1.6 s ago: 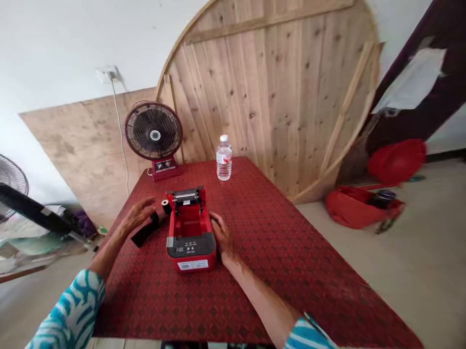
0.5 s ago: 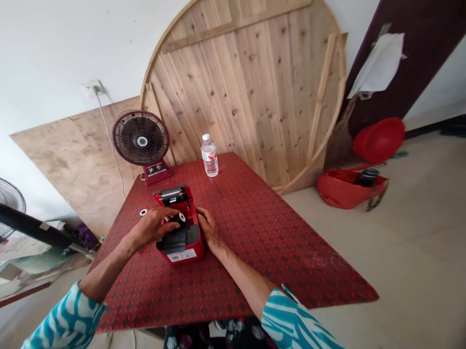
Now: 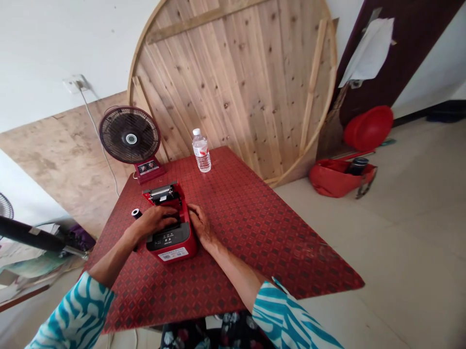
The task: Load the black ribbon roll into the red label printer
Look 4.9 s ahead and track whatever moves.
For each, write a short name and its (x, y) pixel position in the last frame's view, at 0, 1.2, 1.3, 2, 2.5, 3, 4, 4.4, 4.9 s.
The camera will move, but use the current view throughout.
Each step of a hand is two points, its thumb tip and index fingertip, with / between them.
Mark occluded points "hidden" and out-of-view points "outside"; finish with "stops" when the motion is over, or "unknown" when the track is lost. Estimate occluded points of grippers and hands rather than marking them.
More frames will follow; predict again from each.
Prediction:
left hand: (174, 220)/(179, 218) (165, 250)/(171, 244) (165, 251)/(170, 245) (155, 247)/(156, 230) (146, 241)/(151, 229) (151, 235)/(152, 223) (155, 229)/(155, 220) (175, 220)/(179, 217) (166, 226)/(172, 212)
right hand: (190, 211)/(185, 206) (181, 186)/(178, 181) (179, 182)/(174, 181) (186, 215)/(183, 203) (191, 215)/(187, 207) stops

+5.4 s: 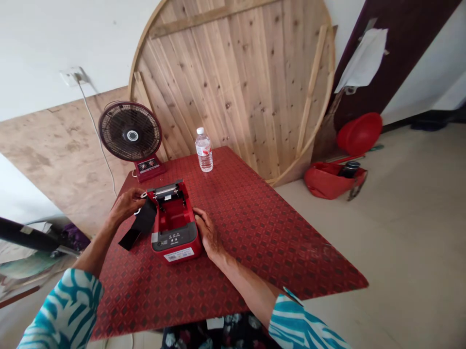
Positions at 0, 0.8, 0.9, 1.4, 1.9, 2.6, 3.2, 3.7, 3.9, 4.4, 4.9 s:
black ribbon roll with white core: (138, 213) (139, 215) (139, 215) (139, 217) (128, 209) (173, 215) (175, 223) (176, 224) (175, 225) (171, 223) (171, 223)
left hand: (149, 201)/(146, 197) (154, 207)/(151, 203) (152, 206)/(149, 202) (142, 220)/(142, 213) (136, 216)/(136, 206) (175, 218)/(180, 214) (170, 239)/(174, 228) (171, 244)/(176, 244) (172, 252)/(177, 251) (175, 261)/(178, 253) (174, 267)/(175, 251)
right hand: (197, 216)/(192, 210) (197, 216)/(192, 210) (197, 216)/(192, 210) (197, 216)/(193, 210) (197, 216)/(192, 210) (196, 216)/(191, 209) (197, 215)/(192, 209) (197, 215)/(191, 210) (197, 216)/(192, 210) (183, 186)/(181, 183) (189, 208)/(188, 202)

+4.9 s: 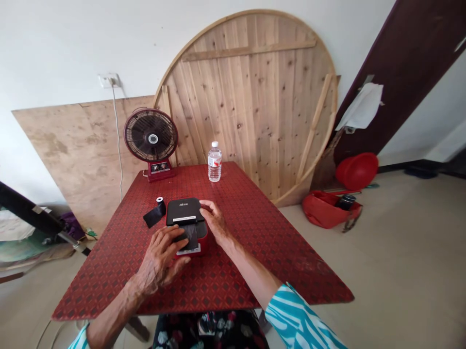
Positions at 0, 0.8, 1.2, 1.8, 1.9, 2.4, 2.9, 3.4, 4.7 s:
black ribbon roll with white core: (188, 217) (188, 217) (188, 217) (188, 217) (188, 217) (188, 217) (186, 212) (153, 207) (150, 206)
left hand: (186, 257)/(188, 243) (167, 230)/(172, 223) (170, 223)/(168, 212) (171, 227)/(171, 214) (171, 227)/(171, 214) (179, 213)/(179, 207) (184, 217)/(189, 214) (154, 213)/(153, 203) (151, 198)/(151, 192)

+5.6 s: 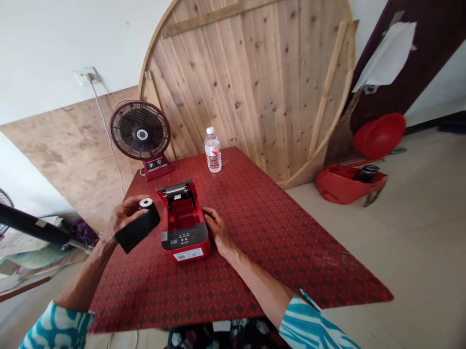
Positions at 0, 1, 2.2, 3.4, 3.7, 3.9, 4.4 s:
right hand: (205, 215)/(201, 209) (204, 215)/(199, 209) (198, 204)/(195, 205) (204, 214)/(200, 208) stops

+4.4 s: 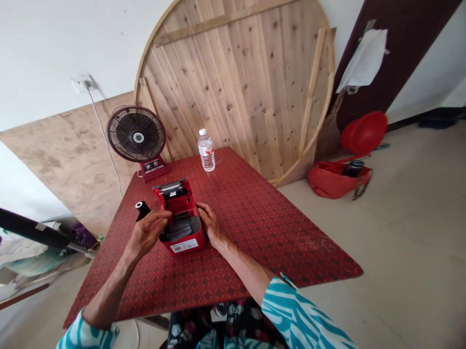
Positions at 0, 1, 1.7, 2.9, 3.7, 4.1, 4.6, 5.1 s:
black ribbon roll with white core: (180, 217) (136, 197) (157, 204) stops
black ribbon roll with white core: (142, 208) (142, 208) (142, 208) (181, 210) (180, 217) stops
left hand: (171, 222)/(172, 214) (140, 199)/(138, 189) (153, 201)/(151, 195) (181, 216)/(185, 206) (181, 222)/(184, 222) (184, 230)/(186, 231) (183, 244)/(189, 233) (165, 230)/(168, 217)
right hand: (199, 209)/(195, 205) (200, 209)/(196, 205) (200, 209)/(196, 205) (199, 209)/(194, 204) (199, 209)/(195, 204) (199, 210)/(195, 205) (188, 177)/(183, 181) (194, 204)/(191, 197)

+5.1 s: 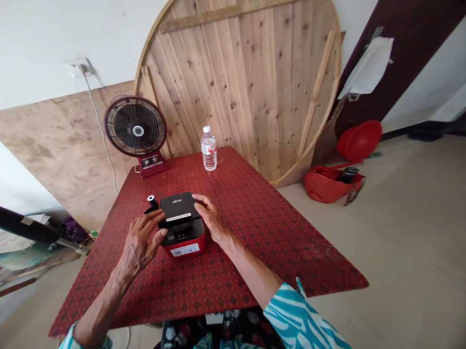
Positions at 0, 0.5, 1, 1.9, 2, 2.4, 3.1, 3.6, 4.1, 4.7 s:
black ribbon roll with white core: (179, 220) (179, 220) (179, 220) (179, 220) (179, 220) (179, 220) (179, 220) (184, 220) (185, 220) (126, 207)
left hand: (164, 233)/(167, 219) (147, 227)/(154, 218) (150, 226)/(153, 218) (162, 233)/(161, 213) (162, 233)/(162, 212) (163, 235)/(162, 214) (176, 219)/(183, 214) (185, 220)/(191, 219) (184, 226)/(191, 222) (128, 208)/(125, 200)
right hand: (195, 205)/(191, 198) (200, 206)/(195, 198) (200, 208)/(195, 202) (200, 209)/(196, 204) (200, 209)/(196, 204) (202, 211)/(198, 206) (202, 212)/(200, 207) unknown

